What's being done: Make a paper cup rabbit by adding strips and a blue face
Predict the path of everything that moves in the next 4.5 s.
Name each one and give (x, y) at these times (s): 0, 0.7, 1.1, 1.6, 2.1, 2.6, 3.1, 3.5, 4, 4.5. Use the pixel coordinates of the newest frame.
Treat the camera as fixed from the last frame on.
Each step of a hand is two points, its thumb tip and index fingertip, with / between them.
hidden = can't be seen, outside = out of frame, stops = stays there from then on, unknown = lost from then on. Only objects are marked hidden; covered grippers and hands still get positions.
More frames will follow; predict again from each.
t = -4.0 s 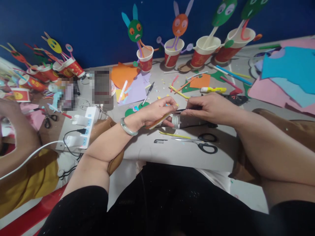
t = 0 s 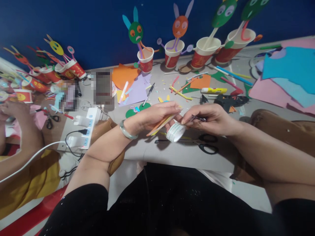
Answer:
bunch of yellow and orange strips: (160, 124) (162, 120) (162, 115) (164, 108) (167, 108) (171, 111) (161, 96) (160, 97) (161, 96) (163, 95)
purple-handled thread snips: (198, 119) (198, 114) (211, 95) outside (194, 80) (191, 86) (187, 87) (180, 93) (188, 83) (188, 84)
white spool of clear thread: (176, 132) (178, 123) (193, 103) (290, 88) (283, 83) stops
left hand: (185, 108)/(177, 113) (176, 102)/(173, 105) (176, 95)/(171, 99) (175, 90)/(171, 96) (177, 93)/(173, 95) (183, 93)/(173, 97) (172, 88)/(168, 89) (175, 91)/(170, 95) (180, 88)/(171, 98) (181, 91)/(172, 99)
right hand: (184, 125)/(183, 126) (179, 119)/(187, 118) (197, 99)/(206, 95) (268, 46)/(276, 60) (177, 90)/(184, 92) (177, 96)/(181, 100) (175, 94)/(179, 95) (168, 103)/(175, 100) (174, 92)/(179, 93) (171, 92)/(178, 95)

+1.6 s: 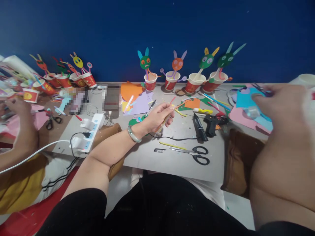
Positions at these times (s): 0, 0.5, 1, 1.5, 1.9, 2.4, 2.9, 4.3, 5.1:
bunch of yellow and orange strips: (165, 119) (168, 119) (171, 122) (163, 109) (162, 110) (163, 109) (165, 108) (167, 113) (166, 112)
purple-handled thread snips: (262, 90) (189, 100) (187, 104) (184, 104) (179, 108) (185, 101) (185, 102) (185, 153) (180, 135)
white spool of clear thread: (252, 113) (246, 109) stops
left hand: (174, 105)/(171, 110) (176, 108)/(173, 109) (181, 109)/(173, 111) (172, 104)/(169, 104) (174, 106)/(171, 109) (179, 105)/(171, 111) (179, 107)/(172, 112) (169, 103)/(167, 104) (169, 101)/(165, 103)
right hand: (235, 85)/(242, 94) (177, 105)/(181, 108) (177, 110)/(179, 114) (175, 108)/(177, 110) (169, 114)/(174, 113) (175, 107)/(177, 108) (173, 106)/(176, 110) (186, 166)/(186, 162) (175, 146)/(177, 142)

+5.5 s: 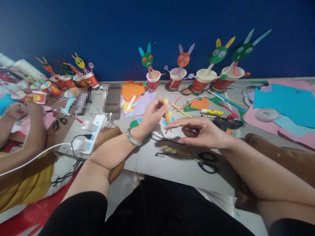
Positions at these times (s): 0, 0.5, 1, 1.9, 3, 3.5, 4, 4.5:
bunch of yellow and orange strips: (168, 113) (168, 116) (168, 117) (169, 117) (168, 122) stops
purple-handled thread snips: (191, 130) (199, 110) (191, 135) (191, 137) (201, 115) (193, 144) (185, 149) (192, 118)
left hand: (171, 103)/(167, 105) (172, 104)/(167, 106) (171, 106)/(168, 107) (176, 105)/(170, 108) (181, 109)/(172, 112) stops
right hand: (176, 141)/(170, 132) (184, 114)/(186, 124) (176, 141)/(175, 144) (177, 147)/(179, 150) (183, 117)/(191, 132) (179, 158)/(179, 162) (177, 157)/(161, 149) (184, 117)/(188, 130)

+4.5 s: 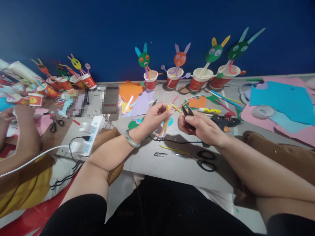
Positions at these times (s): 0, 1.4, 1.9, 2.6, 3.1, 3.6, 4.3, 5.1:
bunch of yellow and orange strips: (166, 122) (169, 119) (173, 123) (174, 124) (172, 125) (176, 128) (177, 127) (179, 125)
purple-handled thread snips: (189, 117) (194, 108) (189, 111) (188, 111) (185, 113) (185, 111) (185, 111) (188, 109)
right hand: (181, 116)/(185, 129) (170, 116)/(177, 113) (168, 119)/(175, 119) (168, 120)/(179, 121) (167, 122)/(174, 122) (167, 123)/(176, 123) (167, 120)/(177, 122) (169, 117)/(177, 120)

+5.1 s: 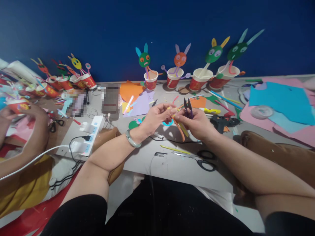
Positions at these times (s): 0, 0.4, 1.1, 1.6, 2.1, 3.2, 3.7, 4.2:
left hand: (182, 106)/(174, 110) (181, 107)/(170, 115) (182, 110)/(170, 114) (183, 111)/(174, 113) (178, 106)/(172, 112) stops

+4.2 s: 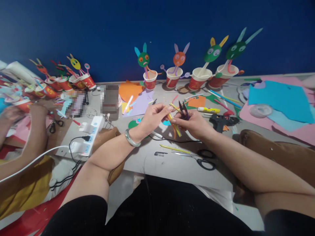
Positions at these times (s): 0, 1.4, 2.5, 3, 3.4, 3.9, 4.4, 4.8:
bunch of yellow and orange strips: (174, 123) (161, 107) (163, 118) (163, 118) (164, 122) (163, 124) stops
purple-handled thread snips: (184, 111) (212, 98) outside outside outside (194, 124) (191, 118) (194, 108)
red paper cup: hidden outside outside outside outside (175, 118) (175, 105) (179, 87)
left hand: (178, 103)/(170, 113) (168, 102)/(166, 105) (170, 119)/(168, 109) (169, 119)/(169, 109) (168, 115)/(162, 100) (183, 114)/(182, 111) unknown
right hand: (167, 120)/(175, 123) (188, 106)/(193, 107) outside unknown

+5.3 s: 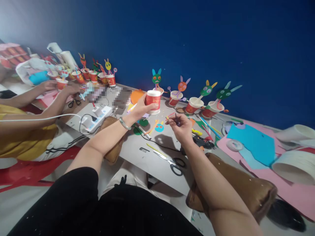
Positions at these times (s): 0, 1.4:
purple-handled thread snips: (177, 121) (168, 125)
red paper cup: (154, 102) (161, 114)
left hand: (160, 105)/(157, 98) (163, 111)/(165, 113)
right hand: (166, 119)/(170, 120) (160, 125)/(167, 113)

